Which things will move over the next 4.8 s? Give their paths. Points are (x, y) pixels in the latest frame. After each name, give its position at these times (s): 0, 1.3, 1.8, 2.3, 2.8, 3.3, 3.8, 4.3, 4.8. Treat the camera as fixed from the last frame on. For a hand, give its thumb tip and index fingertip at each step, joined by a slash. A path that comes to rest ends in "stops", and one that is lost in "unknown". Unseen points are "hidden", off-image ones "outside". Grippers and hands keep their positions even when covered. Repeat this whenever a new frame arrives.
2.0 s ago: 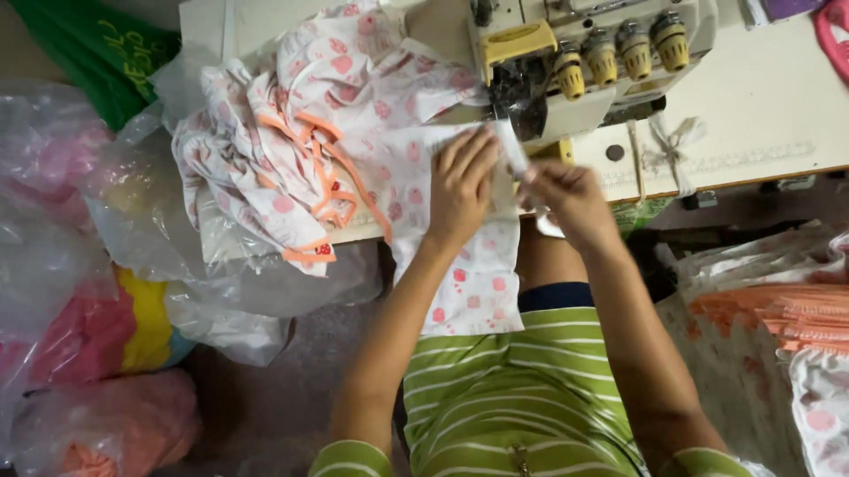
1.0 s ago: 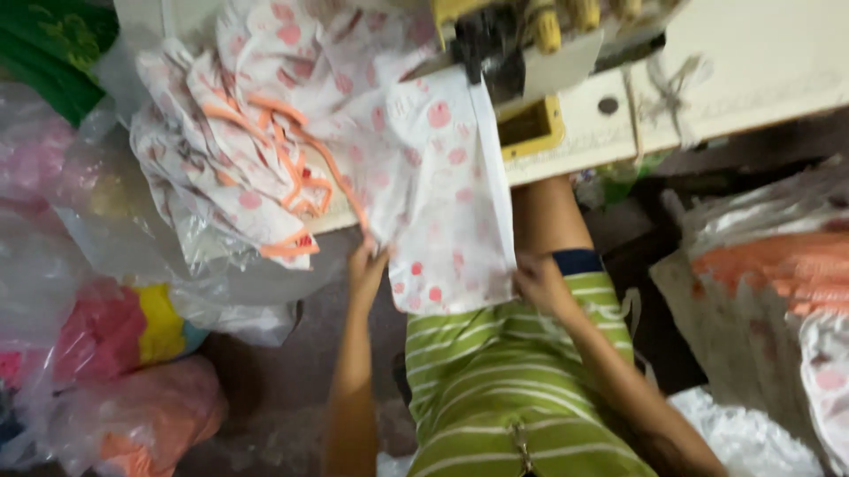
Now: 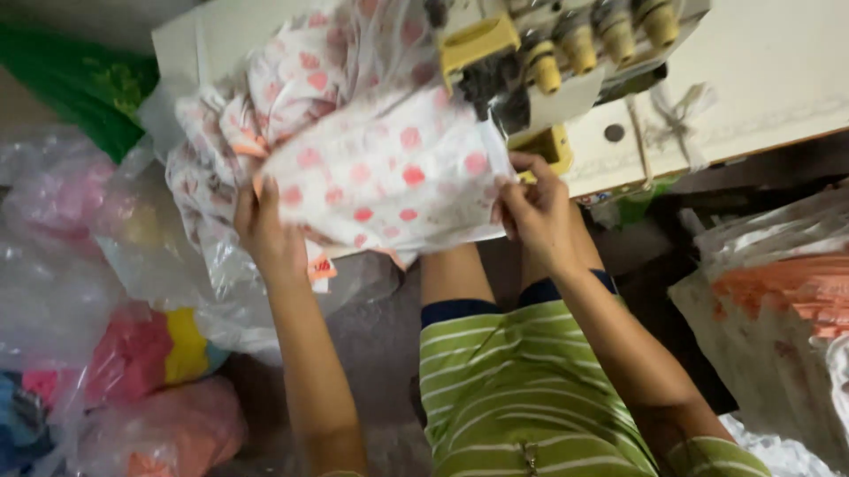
white elastic strip: (499, 152) (503, 189) (490, 148) (511, 192) (511, 192) (569, 192) (581, 192) (526, 199) (526, 199)
bunch of pink-print garments with orange trim: (219, 166) (219, 166) (219, 166) (210, 207) (219, 205) (186, 277) hidden hidden hidden
pink-print garment piece with orange trim: (378, 172) (413, 207) (364, 152) (363, 96) (363, 96) (363, 96) (363, 96) (366, 94) (334, 153)
left hand: (268, 189)/(263, 188) (333, 263)/(337, 272) (288, 178)/(291, 189) (350, 149)/(353, 146) (237, 166)/(207, 168) (209, 280)/(169, 289) (203, 208)/(160, 191) (284, 94)/(247, 88) (204, 237)/(187, 223)
right hand: (501, 189)/(500, 168) (524, 254)/(524, 237) (500, 177)/(506, 163) (547, 255)/(553, 247) (533, 246)/(540, 253) (598, 269)/(604, 274) (660, 323)/(668, 350) (649, 309)/(653, 320) (669, 339)/(669, 338)

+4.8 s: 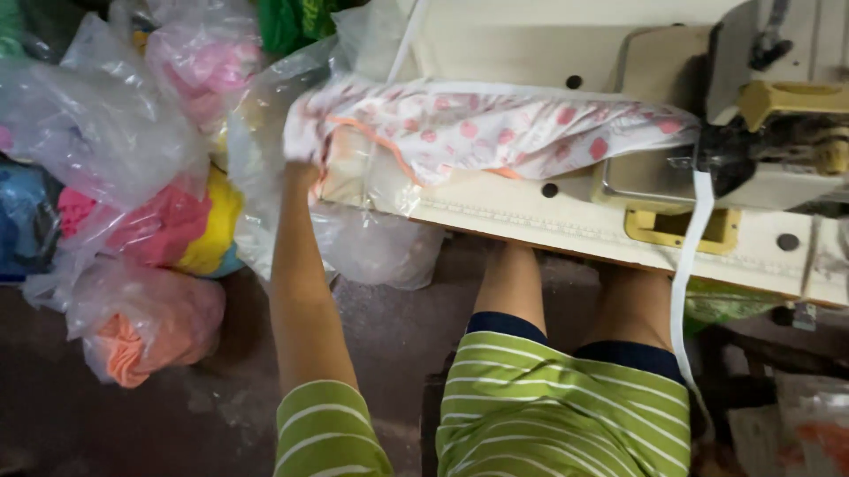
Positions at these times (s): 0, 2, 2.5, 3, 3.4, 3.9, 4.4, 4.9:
white elastic strip: (685, 265) (685, 265) (685, 265) (685, 265) (685, 265) (685, 265) (685, 265) (683, 211)
pink-print garment piece with orange trim: (491, 130) (521, 101) stops
stack of pink-print fabric pieces: outside outside (573, 390) (528, 342) (523, 346) (521, 345) (566, 372) (566, 372)
pink-print garment piece with orange trim: hidden hidden hidden hidden hidden (516, 334) (557, 267) (591, 260)
left hand: (322, 146)/(313, 126) (607, 340)/(599, 324) (521, 293)/(538, 287) (532, 261)/(536, 259) (542, 263)/(543, 257) (547, 263)/(550, 259) (543, 111)/(542, 113) (653, 170)/(672, 159)

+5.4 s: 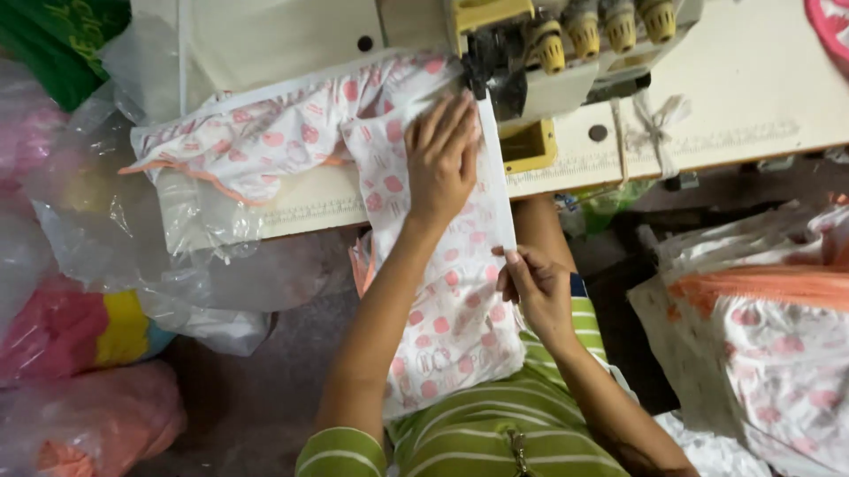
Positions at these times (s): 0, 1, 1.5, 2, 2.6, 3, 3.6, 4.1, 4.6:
white elastic strip: (497, 172) (502, 192) (497, 153) (507, 144) (506, 196) (500, 194) (495, 150) (502, 160) (536, 200)
pink-print garment piece with orange trim: (444, 225) (431, 191) (437, 143) (430, 143) (422, 156) (424, 194) (404, 135) (378, 89) (318, 134)
left hand: (477, 135)/(477, 108) (324, 273)/(321, 286) (276, 177)/(277, 187) (368, 233)/(353, 227) (373, 234)/(368, 240) (353, 262)/(350, 271) (297, 168)/(294, 184) (303, 84)/(284, 87) (341, 195)/(306, 187)
right hand: (510, 256)/(495, 253) (522, 300)/(508, 294) (505, 196)/(499, 181) (501, 192)/(498, 185) (514, 265)/(515, 265) (513, 286)/(505, 279) (497, 195)/(499, 180) (506, 215)/(508, 210) (600, 314)/(608, 332)

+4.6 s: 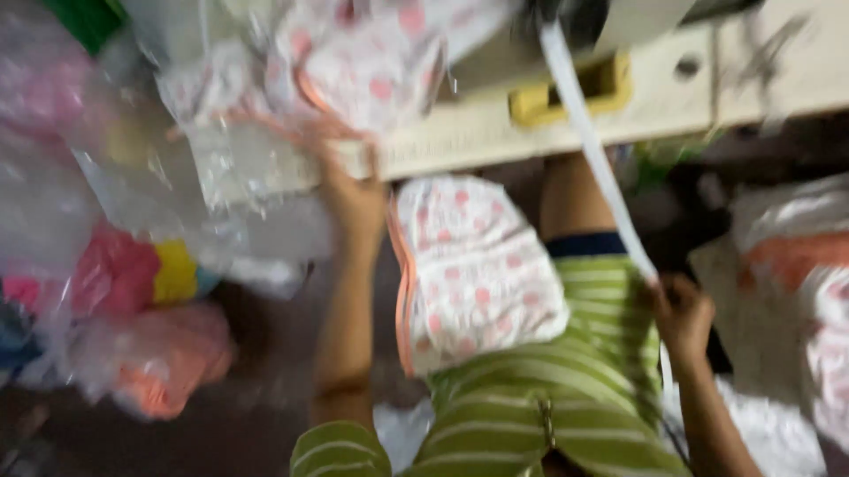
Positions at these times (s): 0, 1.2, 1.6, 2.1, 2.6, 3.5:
white elastic strip: (594, 152) (593, 170) (593, 170) (597, 42) (554, 139) (563, 148)
pink-print garment piece with orange trim: hidden (487, 262) (453, 222) (483, 206) (483, 196) (453, 158)
left hand: (374, 147)/(336, 138) (487, 199)/(492, 194) (427, 24)/(429, 17) (515, 87)/(527, 60) (500, 111)/(498, 80) (339, 210)/(337, 219)
right hand: (651, 279)/(659, 298) (519, 267)/(530, 233) (508, 307)/(539, 307) (609, 67)/(596, 110) (566, 256)/(550, 258) (564, 255)/(552, 242)

